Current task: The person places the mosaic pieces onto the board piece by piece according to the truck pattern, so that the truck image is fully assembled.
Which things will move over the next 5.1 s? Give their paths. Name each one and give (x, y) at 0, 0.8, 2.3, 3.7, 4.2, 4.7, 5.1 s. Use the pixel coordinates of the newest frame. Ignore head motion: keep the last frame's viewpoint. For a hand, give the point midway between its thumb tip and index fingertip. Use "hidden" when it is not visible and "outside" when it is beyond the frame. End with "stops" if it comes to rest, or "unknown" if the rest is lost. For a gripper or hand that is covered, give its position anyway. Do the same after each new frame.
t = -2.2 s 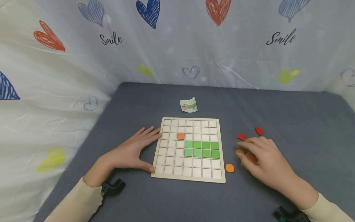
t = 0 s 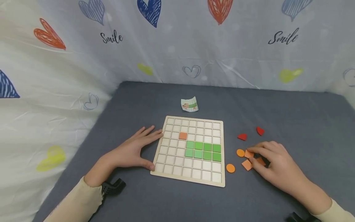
orange square tile: (249, 154) (220, 149) (183, 144) stops
right hand: (247, 157) (217, 151) (181, 146) (182, 145) (188, 146) (196, 145) (212, 143)

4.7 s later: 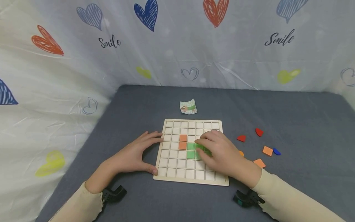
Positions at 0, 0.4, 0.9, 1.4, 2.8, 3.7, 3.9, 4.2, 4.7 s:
orange square tile: (268, 151) (268, 151) (268, 151) (268, 150) (245, 149) (203, 152) (197, 153) (186, 154) (180, 154)
right hand: (196, 147) (211, 145) (238, 143) (258, 148) (241, 151) (199, 154) (193, 155) (184, 155) (177, 156)

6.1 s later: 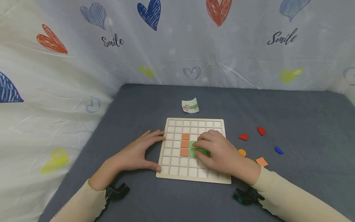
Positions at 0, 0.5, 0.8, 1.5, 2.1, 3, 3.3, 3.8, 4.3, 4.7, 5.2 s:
red quarter-circle tile: (244, 137) (244, 137) (244, 137) (244, 136) (243, 136) (220, 138) (211, 139) (195, 142) (181, 141) (177, 138) (178, 138)
right hand: (193, 151) (211, 145) (224, 142) (240, 137) (241, 138) (218, 140) (208, 141) (193, 143) (180, 141) (175, 139) (175, 138)

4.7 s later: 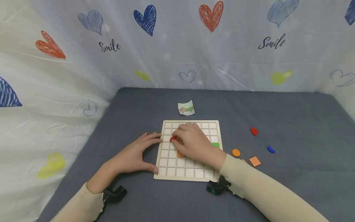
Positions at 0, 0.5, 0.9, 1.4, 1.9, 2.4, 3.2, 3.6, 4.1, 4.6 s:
right hand: (172, 140) (172, 140) (172, 140) (173, 140) (174, 141) (185, 133) (217, 126) (244, 126) (254, 131) (250, 132)

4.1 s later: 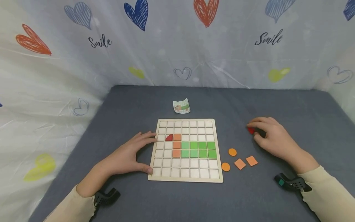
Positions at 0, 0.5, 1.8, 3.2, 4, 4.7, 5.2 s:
red quarter-circle tile: (251, 131) (248, 130) (220, 134) (167, 147) (160, 147) stops
right hand: (250, 130) (246, 131) (217, 136) (165, 148) (158, 148) (157, 148) (162, 149)

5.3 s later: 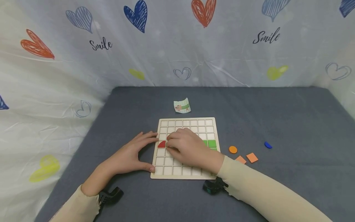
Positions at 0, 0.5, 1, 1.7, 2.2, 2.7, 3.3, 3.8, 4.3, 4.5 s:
blue semicircle tile: (268, 145) (268, 145) (268, 145) (268, 145) (268, 145) (264, 145) (263, 144) (260, 142) (246, 142) (236, 139)
right hand: (166, 149) (184, 151) (208, 148) (260, 141) (268, 145) (261, 146) (262, 146) (260, 145) (245, 143) (235, 142)

